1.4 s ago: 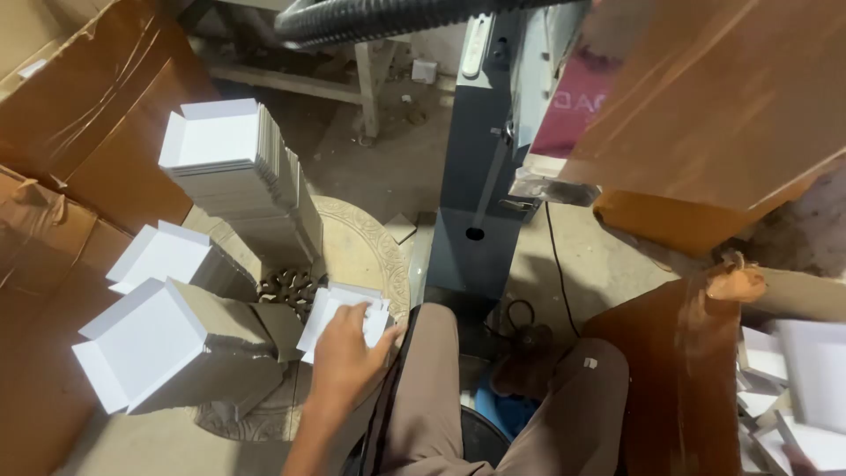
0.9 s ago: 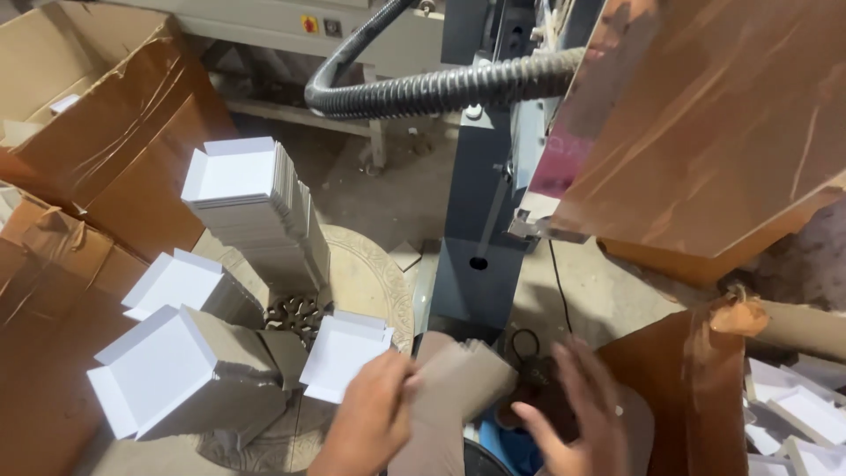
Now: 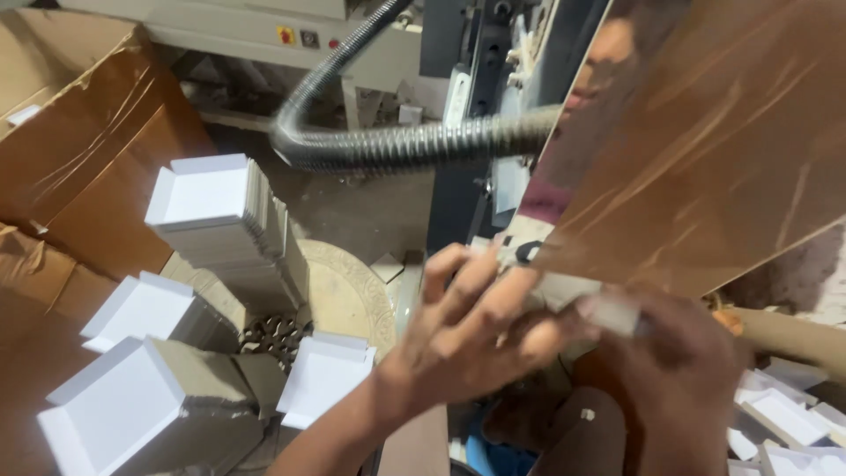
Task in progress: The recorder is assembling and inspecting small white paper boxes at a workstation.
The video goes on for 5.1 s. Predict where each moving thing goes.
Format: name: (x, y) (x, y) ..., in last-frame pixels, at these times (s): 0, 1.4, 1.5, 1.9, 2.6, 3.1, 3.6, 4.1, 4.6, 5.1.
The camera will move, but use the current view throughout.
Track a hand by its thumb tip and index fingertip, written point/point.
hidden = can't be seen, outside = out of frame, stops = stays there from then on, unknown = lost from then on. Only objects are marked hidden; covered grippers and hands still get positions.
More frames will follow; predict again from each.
white paper box: (555, 294) (526, 277) (525, 284) (534, 280) (518, 432) outside outside outside outside outside
left hand: (501, 272)/(514, 255) (485, 285)/(503, 265) (473, 269)/(490, 243) (489, 296)/(459, 218) outside/(447, 339) outside/(445, 396) outside/(461, 433) outside outside outside
right hand: (588, 314)/(614, 298) (577, 297)/(606, 270) (568, 288)/(591, 264) (581, 308)/(606, 276) outside outside/(642, 428) outside/(633, 420) outside/(540, 442) outside outside

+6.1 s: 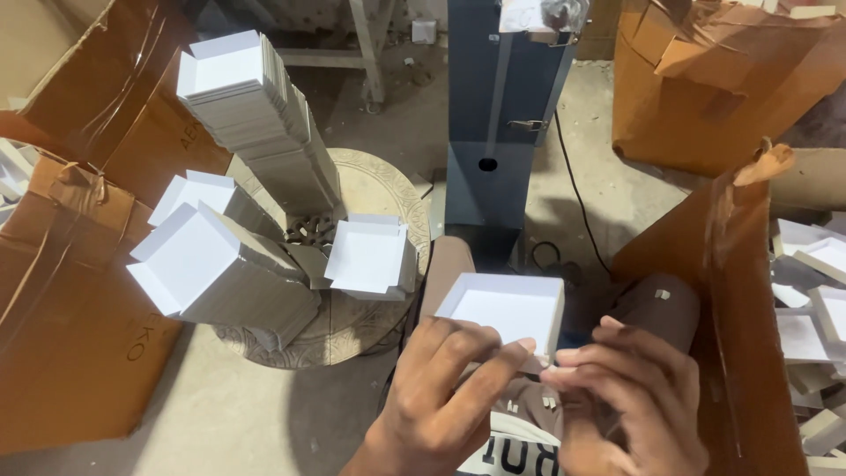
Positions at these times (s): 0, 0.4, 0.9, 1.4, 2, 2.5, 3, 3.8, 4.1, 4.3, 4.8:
white paper box: (502, 319) (524, 322) (513, 305) (496, 271) (537, 52) (521, 41) (514, 19) (526, 94) (535, 160) (533, 172) hidden
left hand: (510, 372)/(519, 342) (509, 366)/(515, 341) (523, 361)/(536, 335) (491, 305)/(492, 273) (500, 36)/outside (481, 24)/outside (476, 36)/outside (478, 120)/(450, 26) (465, 247)/(436, 62) (466, 254)/(443, 81) (436, 209)/(394, 161)
right hand: (553, 379)/(559, 372) (614, 320)/(616, 284) (587, 302)/(591, 283) (609, 282)/(608, 269) (571, 97)/(609, 83) (574, 52)/(569, 35) (565, 42)/outside (556, 151)/(569, 116) (566, 250)/(615, 106) (562, 263)/(617, 111) unknown

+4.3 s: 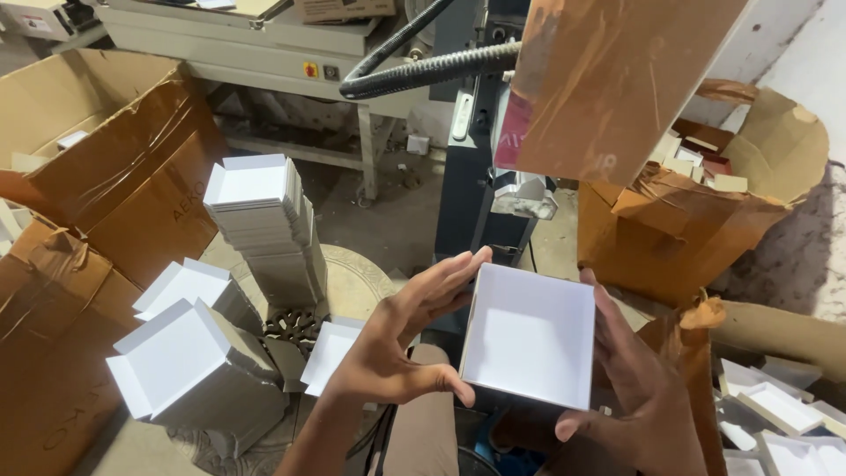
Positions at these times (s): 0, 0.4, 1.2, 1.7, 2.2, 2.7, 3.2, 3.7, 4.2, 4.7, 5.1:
white paper box: (336, 356) (336, 356) (497, 305) (521, 224) (549, 213) (518, 216) (521, 218) (536, 212) (520, 214) (526, 292) (543, 359)
left hand: (469, 410)/(461, 257) (433, 337)/(399, 286) (454, 294)/(449, 271) (486, 210)/(495, 183) (499, 222)/(511, 209) (468, 212)/(490, 179) (478, 208)/(489, 178) (494, 223)/(507, 205) (481, 213)/(476, 176) (485, 372)/(459, 224) (482, 458)/(466, 286)

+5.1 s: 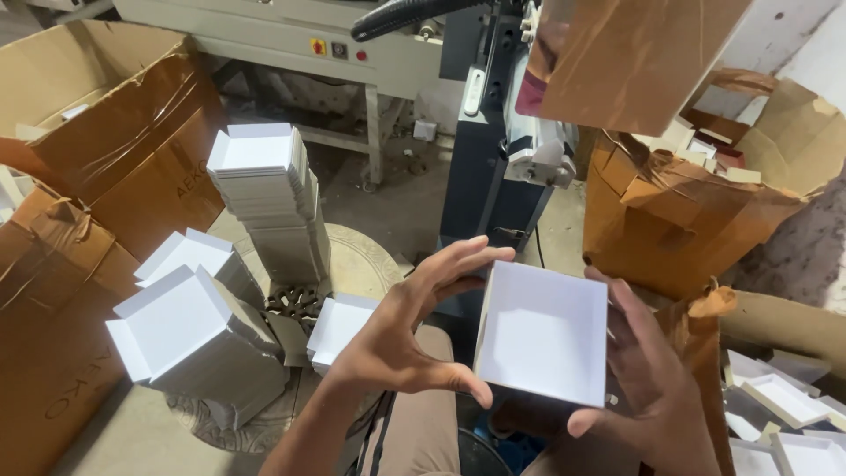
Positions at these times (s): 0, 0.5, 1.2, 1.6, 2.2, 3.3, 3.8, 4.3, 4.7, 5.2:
white paper box: (342, 329) (346, 330) (352, 324) (416, 327) (491, 317) (528, 172) (505, 174) hidden hidden hidden
white paper box: hidden hidden hidden (342, 321) (342, 321) (342, 321) (342, 321) (342, 321) (357, 317) (528, 183)
left hand: (480, 412)/(470, 242) (378, 340)/(367, 344) (369, 337)/(366, 341) (384, 335)/(382, 329) (463, 315)/(458, 284) (482, 168)/(496, 141) (482, 182)/(500, 150) (404, 301)/(398, 287) (381, 333)/(379, 333) (475, 182)/(480, 146)
right hand: (568, 418)/(610, 283) (657, 450)/(694, 409) (583, 392)/(588, 371) (555, 388)/(566, 361) (530, 342)/(559, 293) (553, 197)/(569, 167) (556, 200)/(570, 161) (569, 317)/(578, 305) (561, 355)/(568, 342) (542, 208)/(582, 162)

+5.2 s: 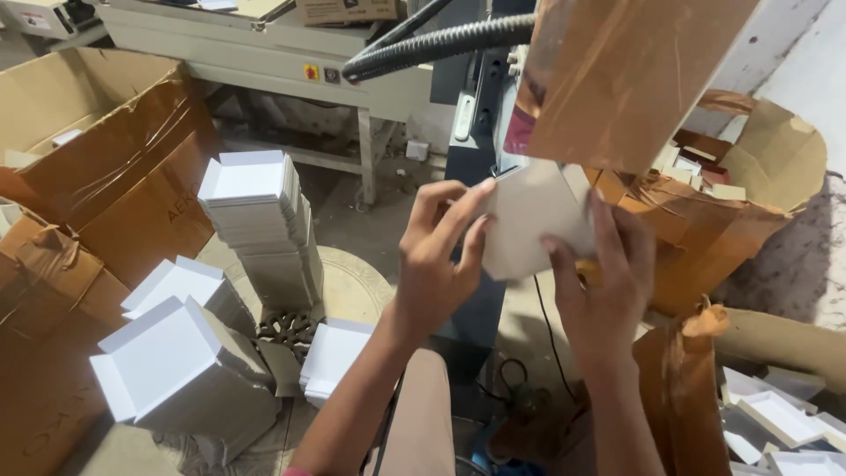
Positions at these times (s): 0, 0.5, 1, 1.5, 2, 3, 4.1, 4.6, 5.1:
white paper box: (535, 219) (528, 214) (524, 216) (525, 215) (525, 213) (523, 214) (528, 426) (610, 403) hidden
white paper box: (338, 356) (338, 356) (338, 356) (338, 356) (338, 356) (338, 356) (338, 356) (338, 356) (358, 349)
left hand: (481, 218)/(487, 184) (479, 213)/(498, 181) (477, 210)/(491, 184) (496, 224)/(519, 202) (484, 210)/(495, 177) (482, 217)/(485, 181) outside/(456, 315) (465, 420)/(443, 310) (381, 378)/(377, 377)
right hand: (548, 242)/(587, 197) (554, 232)/(567, 199) (558, 230)/(570, 195) (564, 247)/(574, 213) (551, 227)/(567, 195) (559, 235)/(567, 204) outside/(615, 358) outside/(652, 378) unknown

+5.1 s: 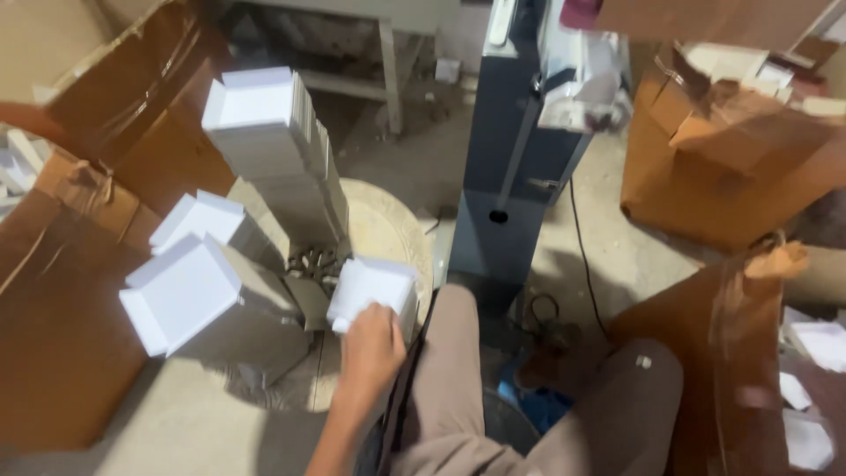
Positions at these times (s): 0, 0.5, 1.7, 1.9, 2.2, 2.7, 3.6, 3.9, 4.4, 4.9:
white paper box: (371, 294) (587, 188) (572, 150) (560, 151) (583, 137) (550, 147) (547, 157) (546, 248) (560, 369) (589, 365)
left hand: (397, 323)/(393, 322) (516, 190)/(515, 149) (510, 148)/(528, 105) (518, 161)/(540, 130) (517, 154)/(537, 119) (518, 157)/(536, 130) (509, 162)/(487, 102) (501, 307)/(479, 155) (471, 434)/(475, 245) (510, 421)/(503, 256)

